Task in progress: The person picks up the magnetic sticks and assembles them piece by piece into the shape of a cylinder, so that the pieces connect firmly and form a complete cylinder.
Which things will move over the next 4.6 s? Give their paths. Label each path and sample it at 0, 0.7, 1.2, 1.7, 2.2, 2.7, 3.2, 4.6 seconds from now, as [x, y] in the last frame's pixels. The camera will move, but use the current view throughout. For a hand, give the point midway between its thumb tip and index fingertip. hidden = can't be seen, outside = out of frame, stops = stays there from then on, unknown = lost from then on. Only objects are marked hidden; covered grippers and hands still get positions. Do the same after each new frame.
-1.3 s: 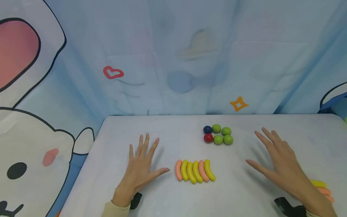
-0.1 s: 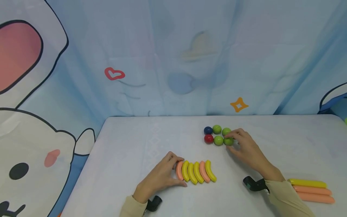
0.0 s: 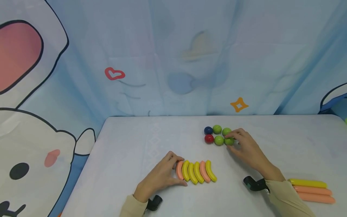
pink curved magnetic stick: [179, 171] [175, 171] [173, 169] [180, 182] [197, 202] [198, 206] [197, 207] [197, 215]
green magnetic ball: [229, 141] [231, 142] [236, 141] [216, 152] [200, 175] [200, 186] [198, 189] [194, 194]
left hand: [195, 170] [191, 171] [190, 167] [194, 174] [208, 195] [208, 198] [207, 200] [205, 206]
right hand: [235, 142] [236, 143] [241, 140] [221, 152] [207, 175] [207, 187] [204, 192] [210, 187]

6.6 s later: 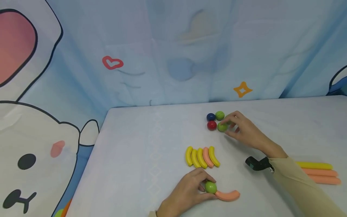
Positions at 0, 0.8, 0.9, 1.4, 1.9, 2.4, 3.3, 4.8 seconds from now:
pink curved magnetic stick: [228, 197] [228, 197] [228, 197] [230, 199] [231, 201] [231, 202] [233, 204] [234, 185]
pink curved magnetic stick: [207, 157] [207, 157] [207, 157] [207, 157] [207, 157] [207, 157] [207, 157] [198, 153]
yellow curved magnetic stick: [213, 157] [213, 156] [213, 157] [222, 162] [221, 165] [215, 173] [211, 179] [214, 174]
bunch of three yellow curved sticks: [195, 158] [195, 158] [195, 158] [195, 158] [195, 158] [195, 158] [195, 158] [188, 153]
green magnetic ball: [211, 187] [211, 187] [211, 187] [213, 188] [214, 189] [213, 190] [215, 197] [220, 189]
left hand: [224, 187] [224, 187] [224, 188] [227, 188] [226, 186] [221, 182] [219, 176] [209, 161]
right hand: [231, 129] [219, 156] [219, 157] [226, 161] [228, 160] [223, 166] [225, 169] [228, 190]

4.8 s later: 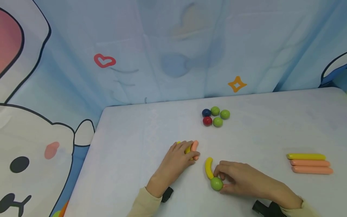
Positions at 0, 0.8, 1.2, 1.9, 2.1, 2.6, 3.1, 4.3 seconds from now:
pink curved magnetic stick: [230, 179] [225, 164] [225, 165] stops
pink curved magnetic stick: [194, 149] [184, 148] stops
yellow curved magnetic stick: [208, 168] [202, 165] [202, 166] [198, 161] [198, 161] [199, 160] [200, 160] [202, 162]
bunch of three yellow curved sticks: [184, 149] [173, 152] stops
green magnetic ball: [217, 183] [213, 170] stops
left hand: [205, 156] [215, 165] [215, 166] [223, 169] [222, 168] stops
right hand: [225, 184] [224, 168] [226, 170] [226, 170] [226, 169] [226, 169] [228, 169] [224, 126]

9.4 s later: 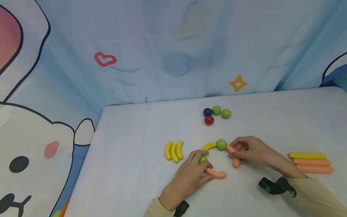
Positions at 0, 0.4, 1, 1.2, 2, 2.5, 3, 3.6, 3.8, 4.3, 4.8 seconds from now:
green magnetic ball: [226, 113] [226, 113] [226, 113] [226, 113] [226, 113] [227, 115] [234, 146] [231, 173] stops
right hand: [236, 151] [238, 150] [228, 144] [229, 145] [238, 120] [233, 115] [239, 147] [236, 176] [235, 176] [236, 170] [235, 161]

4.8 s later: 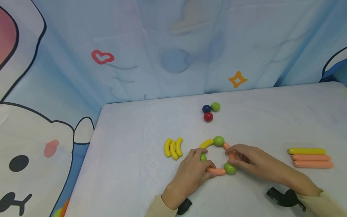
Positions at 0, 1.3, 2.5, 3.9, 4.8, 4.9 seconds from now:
pink curved magnetic stick: [230, 152] [223, 141] [221, 140] [221, 141] [222, 142] hidden
yellow curved magnetic stick: [207, 143] [199, 145] [199, 146] [200, 145] stops
green magnetic ball: [219, 141] [207, 137] stops
green magnetic ball: [230, 168] [230, 154] stops
left hand: [224, 169] [208, 145] [208, 145] [213, 160] stops
right hand: [234, 157] [232, 142] [230, 143] [235, 157] [219, 138] [216, 137]

